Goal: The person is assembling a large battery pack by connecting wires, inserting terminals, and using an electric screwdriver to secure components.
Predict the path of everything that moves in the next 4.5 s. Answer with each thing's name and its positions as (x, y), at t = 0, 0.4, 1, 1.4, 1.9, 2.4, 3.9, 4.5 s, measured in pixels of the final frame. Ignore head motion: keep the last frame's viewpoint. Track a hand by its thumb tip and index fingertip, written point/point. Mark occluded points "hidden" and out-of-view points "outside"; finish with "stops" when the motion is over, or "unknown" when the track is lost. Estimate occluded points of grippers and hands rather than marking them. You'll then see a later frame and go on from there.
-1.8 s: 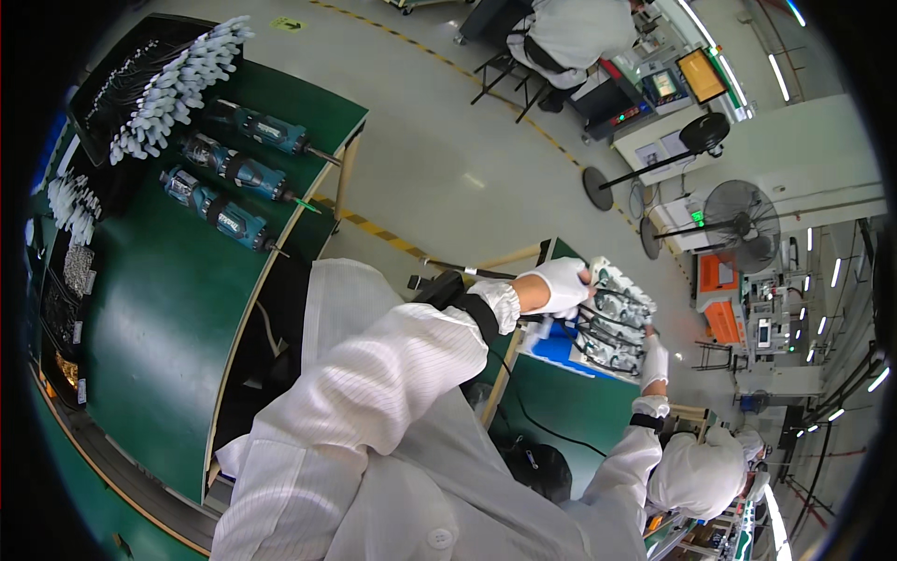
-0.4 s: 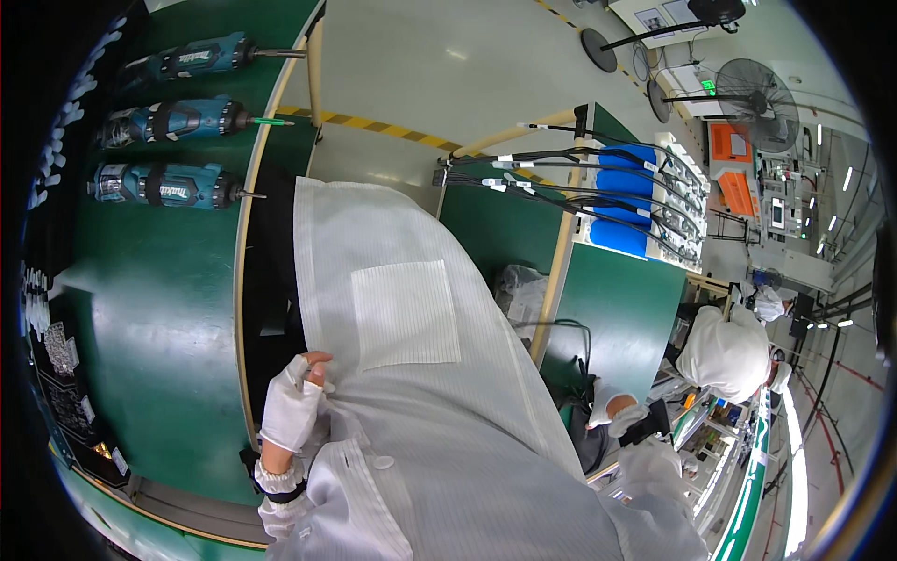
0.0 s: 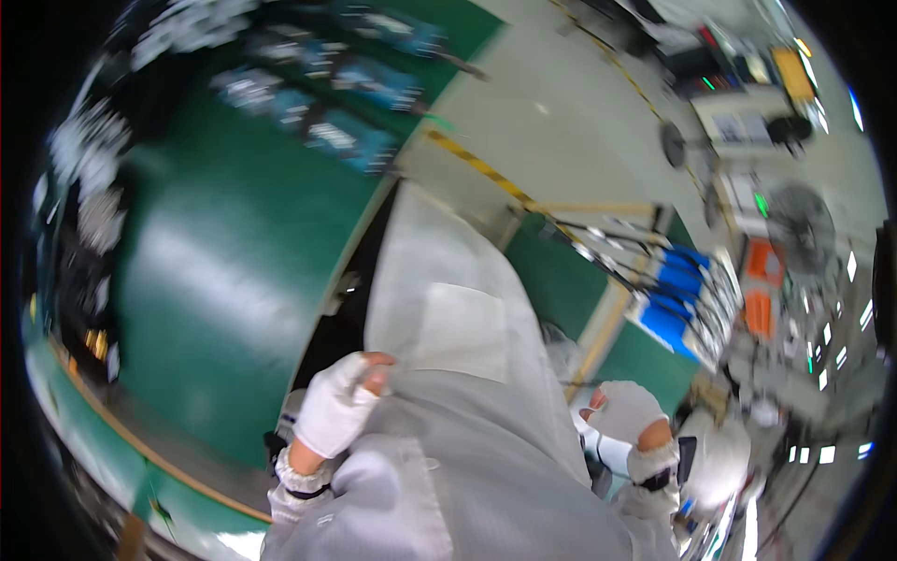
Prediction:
white paper sheet in plastic sleeve: hidden outside (243, 522) (560, 350) (725, 311) hidden hidden hidden
blue battery pack with white top and wires: hidden outside outside outside outside outside outside (240, 556)
left hand: (386, 372)/(390, 364) (222, 492)/(220, 486) (263, 542)/(254, 550) (359, 372)/(327, 341) (258, 378)/(261, 369) (255, 520)/(247, 514) outside outside
right hand: (580, 419)/(597, 407) (450, 310)/(455, 305) (347, 403)/(335, 384) (551, 314)/(545, 307) (730, 310)/(740, 301) outside outside (216, 493)/(229, 451)

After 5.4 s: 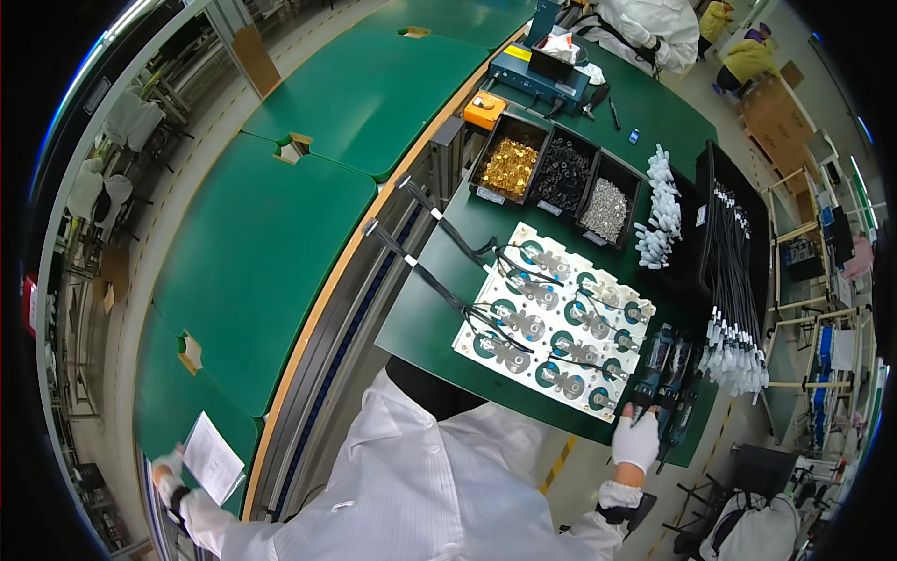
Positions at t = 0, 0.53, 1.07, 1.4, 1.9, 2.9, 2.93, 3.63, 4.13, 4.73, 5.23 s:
white paper sheet in plastic sleeve: (213, 457) (208, 363) (277, 289) (277, 289) (184, 332) (248, 282) stops
teal electric screwdriver: (650, 372) (661, 407) (770, 346) (743, 320) (753, 300) (765, 309) (764, 301) (734, 362) (728, 359) (730, 409) (738, 441)
left hand: (181, 439)/(170, 444) (196, 377)/(184, 397) (531, 526)/(540, 509) (591, 560)/(589, 511) (203, 313)/(199, 304) (521, 469)/(545, 466) (531, 480)/(565, 470) (572, 552)/(591, 528) outside/(590, 554) (575, 386)/(587, 372) (571, 372)/(578, 365)
right hand: (630, 408)/(649, 412) (642, 450)/(634, 434) (765, 390)/(724, 313) (759, 364)/(713, 292) (749, 346)/(701, 275) (746, 353)/(691, 296) (751, 356)/(693, 296) (757, 427)/(713, 328) (762, 415)/(716, 324) (731, 451)/(711, 377) (696, 438)/(676, 418)

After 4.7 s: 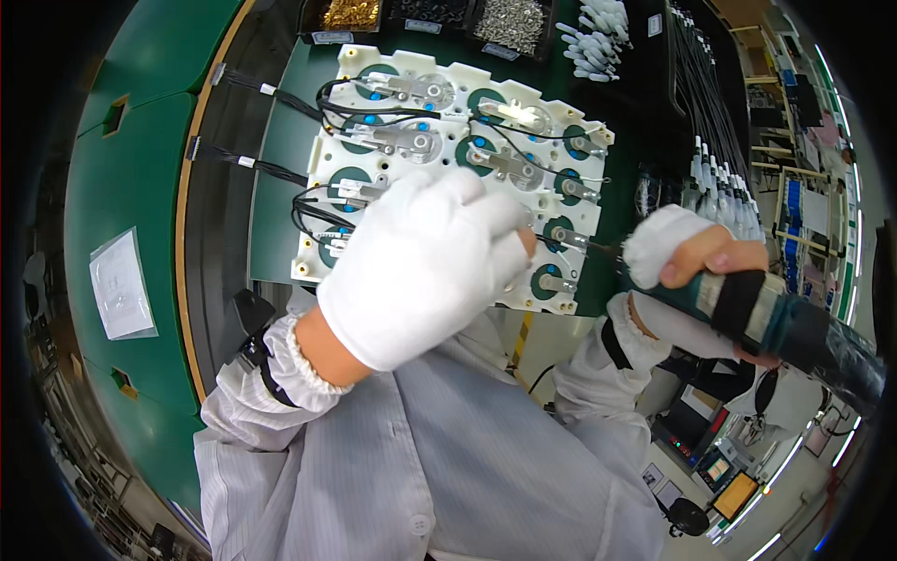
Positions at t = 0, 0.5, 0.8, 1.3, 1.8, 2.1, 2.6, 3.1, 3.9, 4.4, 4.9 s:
teal electric screwdriver: (757, 317) (768, 375) (759, 380) (774, 387) (611, 220) (606, 250) stops
black cable with white end: hidden hidden hidden hidden hidden hidden hidden (484, 257) (463, 185) (451, 196) (469, 241)
left hand: (506, 275)/(519, 252) (495, 252)/(504, 239) (502, 249)/(503, 238) (506, 223)/(512, 197) (569, 77)/(542, 53) (567, 84)/(543, 61) (595, 75)/(576, 62) (342, 444)/(301, 409) unknown
right hand: (754, 380)/(729, 262) (705, 353)/(674, 318) (677, 333)/(652, 342) (712, 395)/(757, 314) (587, 248)/(607, 246) (545, 262)/(573, 268) (552, 281)/(558, 256) (581, 309)/(592, 307) (416, 339)/(422, 330) (408, 333)/(414, 327) (440, 359)/(448, 353)

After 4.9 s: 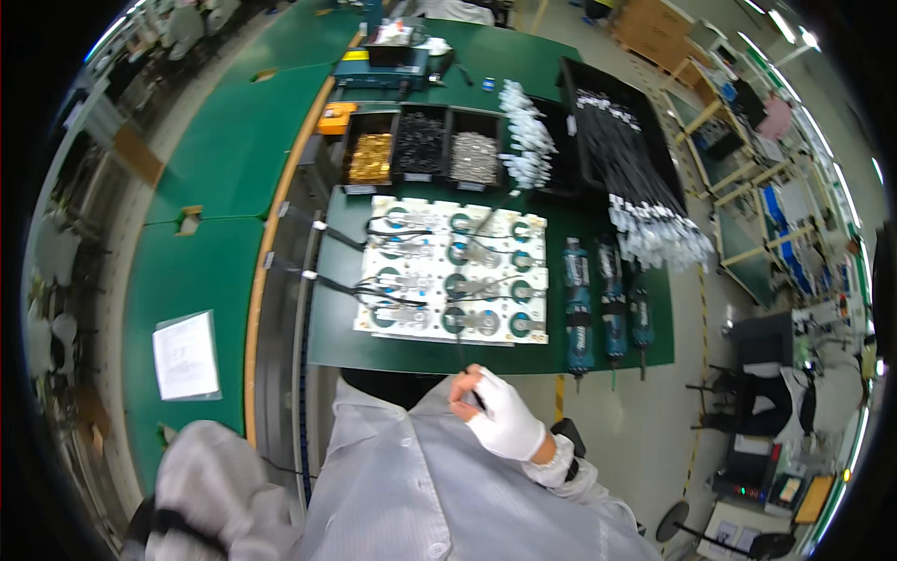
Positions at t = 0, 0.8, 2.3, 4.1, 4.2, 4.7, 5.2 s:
black cable with white end: (460, 316) (320, 355) hidden (317, 356) (315, 343) (431, 299) (436, 250)

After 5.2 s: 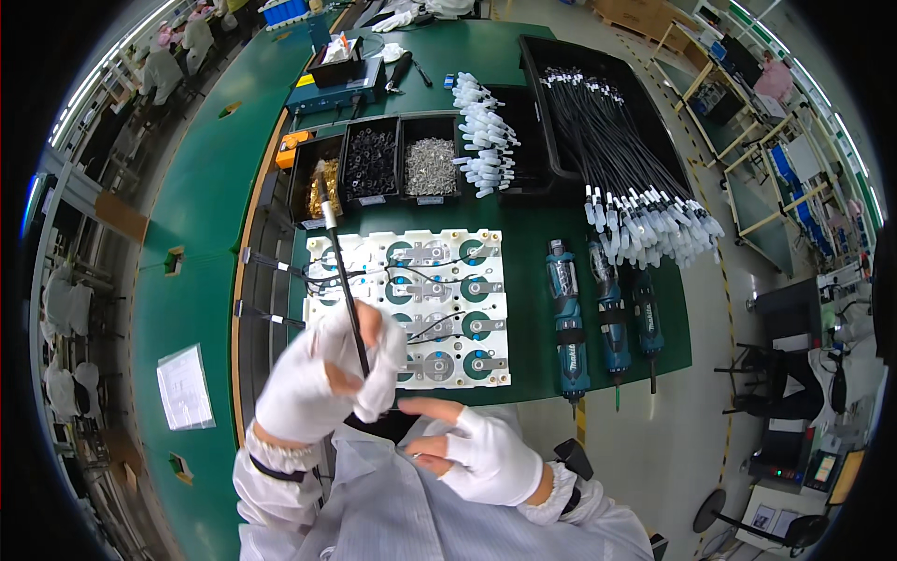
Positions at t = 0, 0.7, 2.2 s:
black cable with white end: (349, 302) (352, 352) (355, 351)
left hand: (361, 377)/(364, 344) (463, 350)/(469, 337) (454, 371)/(465, 359)
right hand: (422, 458)/(419, 450) (537, 369)/(528, 353) (508, 365)/(507, 349)

